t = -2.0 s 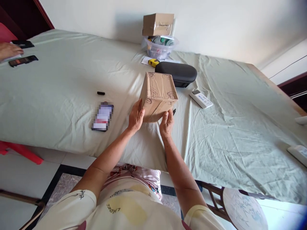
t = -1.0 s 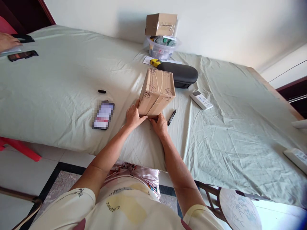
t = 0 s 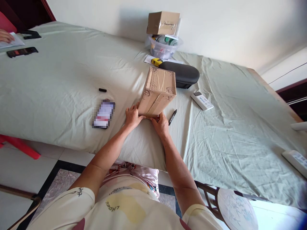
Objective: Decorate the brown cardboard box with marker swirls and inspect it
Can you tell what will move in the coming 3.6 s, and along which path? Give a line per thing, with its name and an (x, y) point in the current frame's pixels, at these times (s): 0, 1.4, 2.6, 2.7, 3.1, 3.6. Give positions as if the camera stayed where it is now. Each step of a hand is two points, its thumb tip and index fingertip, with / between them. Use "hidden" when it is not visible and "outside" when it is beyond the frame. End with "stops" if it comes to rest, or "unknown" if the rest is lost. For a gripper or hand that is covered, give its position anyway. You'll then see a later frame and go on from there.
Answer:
left hand: (143, 116)/(140, 106) (143, 117)/(140, 105) (136, 116)/(142, 106) (136, 116)/(141, 106) (135, 116)/(141, 107) (147, 112)/(140, 93)
right hand: (151, 118)/(154, 113) (152, 119)/(154, 115) (155, 121)/(155, 116) (155, 121)/(155, 116) (156, 121)/(154, 114) (161, 113)/(176, 99)

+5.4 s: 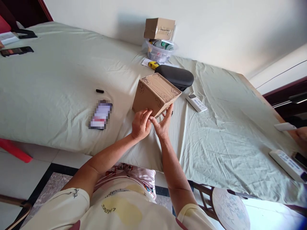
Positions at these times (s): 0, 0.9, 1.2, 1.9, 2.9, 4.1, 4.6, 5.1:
brown cardboard box with marker swirls: (154, 96) (149, 95) (148, 96) (148, 95) (148, 95) (152, 96) stops
black marker pen: (172, 114) (172, 114) (172, 114) (172, 114) (168, 119) (177, 108) (155, 119) (150, 119)
left hand: (148, 119)/(151, 110) (155, 113)/(157, 100) (155, 113)/(155, 100) (154, 113)/(155, 100) (157, 115)/(156, 101) (143, 108)/(147, 91) stops

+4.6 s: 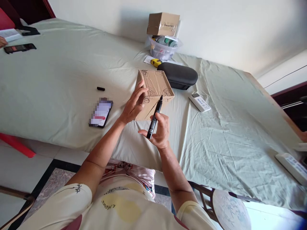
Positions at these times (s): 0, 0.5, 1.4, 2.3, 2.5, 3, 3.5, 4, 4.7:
brown cardboard box with marker swirls: (153, 93) (151, 92) (152, 92) (157, 95) (158, 95) (157, 96) (160, 95) stops
black marker pen: (155, 118) (148, 117) (150, 122) (171, 113) (172, 114) stops
smartphone with lit timer screen: (101, 113) (101, 113) (101, 113) (101, 113) (101, 113) (101, 113) (101, 113) (102, 113) (115, 112)
left hand: (145, 104)/(148, 86) (143, 105)/(148, 87) (150, 109)/(147, 87) (144, 107)/(143, 87) (140, 110)/(144, 93) (133, 111)/(140, 103) (128, 108)/(133, 103) (101, 114)/(88, 111) (120, 123)/(107, 116)
right hand: (138, 131)/(154, 112) (146, 125)/(148, 113) (150, 125)/(149, 118) (164, 118)/(168, 113) (169, 116)/(170, 109) (160, 117)/(160, 107) (162, 117)/(162, 107) (165, 115)/(165, 108) (175, 113)/(179, 107)

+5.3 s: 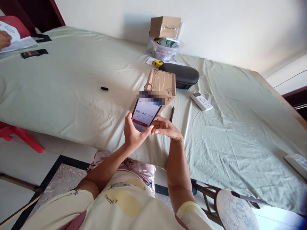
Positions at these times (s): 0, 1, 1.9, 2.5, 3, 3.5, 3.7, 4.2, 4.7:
smartphone with lit timer screen: (145, 113) (112, 102) (104, 109) stops
left hand: (151, 125)/(134, 112) (118, 113)/(103, 103) (143, 100)/(142, 80) (147, 97)/(152, 85) (147, 98)/(151, 87) (148, 99)/(150, 88) (151, 97)/(150, 90) (147, 98)/(149, 85) (148, 109)/(144, 97)
right hand: (154, 131)/(149, 122) (143, 130)/(138, 123) (180, 108)/(174, 107) (160, 111)/(160, 109) (163, 109)/(178, 98) (159, 98)/(168, 91) (166, 97)/(167, 93) (170, 102)/(171, 95) (155, 115)/(157, 110)

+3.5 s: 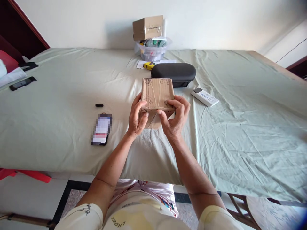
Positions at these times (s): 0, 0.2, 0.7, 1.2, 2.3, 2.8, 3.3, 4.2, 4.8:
left hand: (146, 114)/(146, 102) (149, 113)/(146, 103) (145, 113)/(144, 98) (148, 119)/(141, 108) (148, 123)/(139, 110) (150, 124)/(134, 104) (155, 125)/(133, 102) unknown
right hand: (158, 112)/(167, 101) (167, 110)/(166, 103) (172, 112)/(170, 102) (157, 124)/(158, 118) (150, 128)/(157, 124) (150, 127)/(153, 124) (149, 126)/(153, 124) (176, 112)/(179, 107) (176, 116)/(194, 103)

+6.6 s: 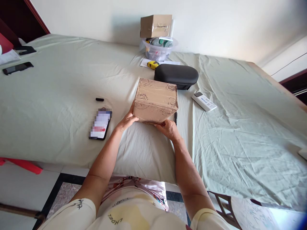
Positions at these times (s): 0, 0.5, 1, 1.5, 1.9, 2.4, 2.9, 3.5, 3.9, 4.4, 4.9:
brown cardboard box with marker swirls: (155, 101) (157, 104) (160, 106) (160, 108) (162, 110) (163, 111) (163, 111) (164, 110) (160, 107) (142, 100) (144, 101)
right hand: (154, 124)/(157, 123) (157, 126)/(162, 127) (169, 125)/(167, 124) (178, 121)/(166, 117) (176, 118)/(169, 110) (176, 117)/(169, 114) (191, 120)/(183, 110) (189, 123)/(186, 105) (175, 120)/(167, 111) (160, 122)/(159, 111) (151, 129)/(156, 115)

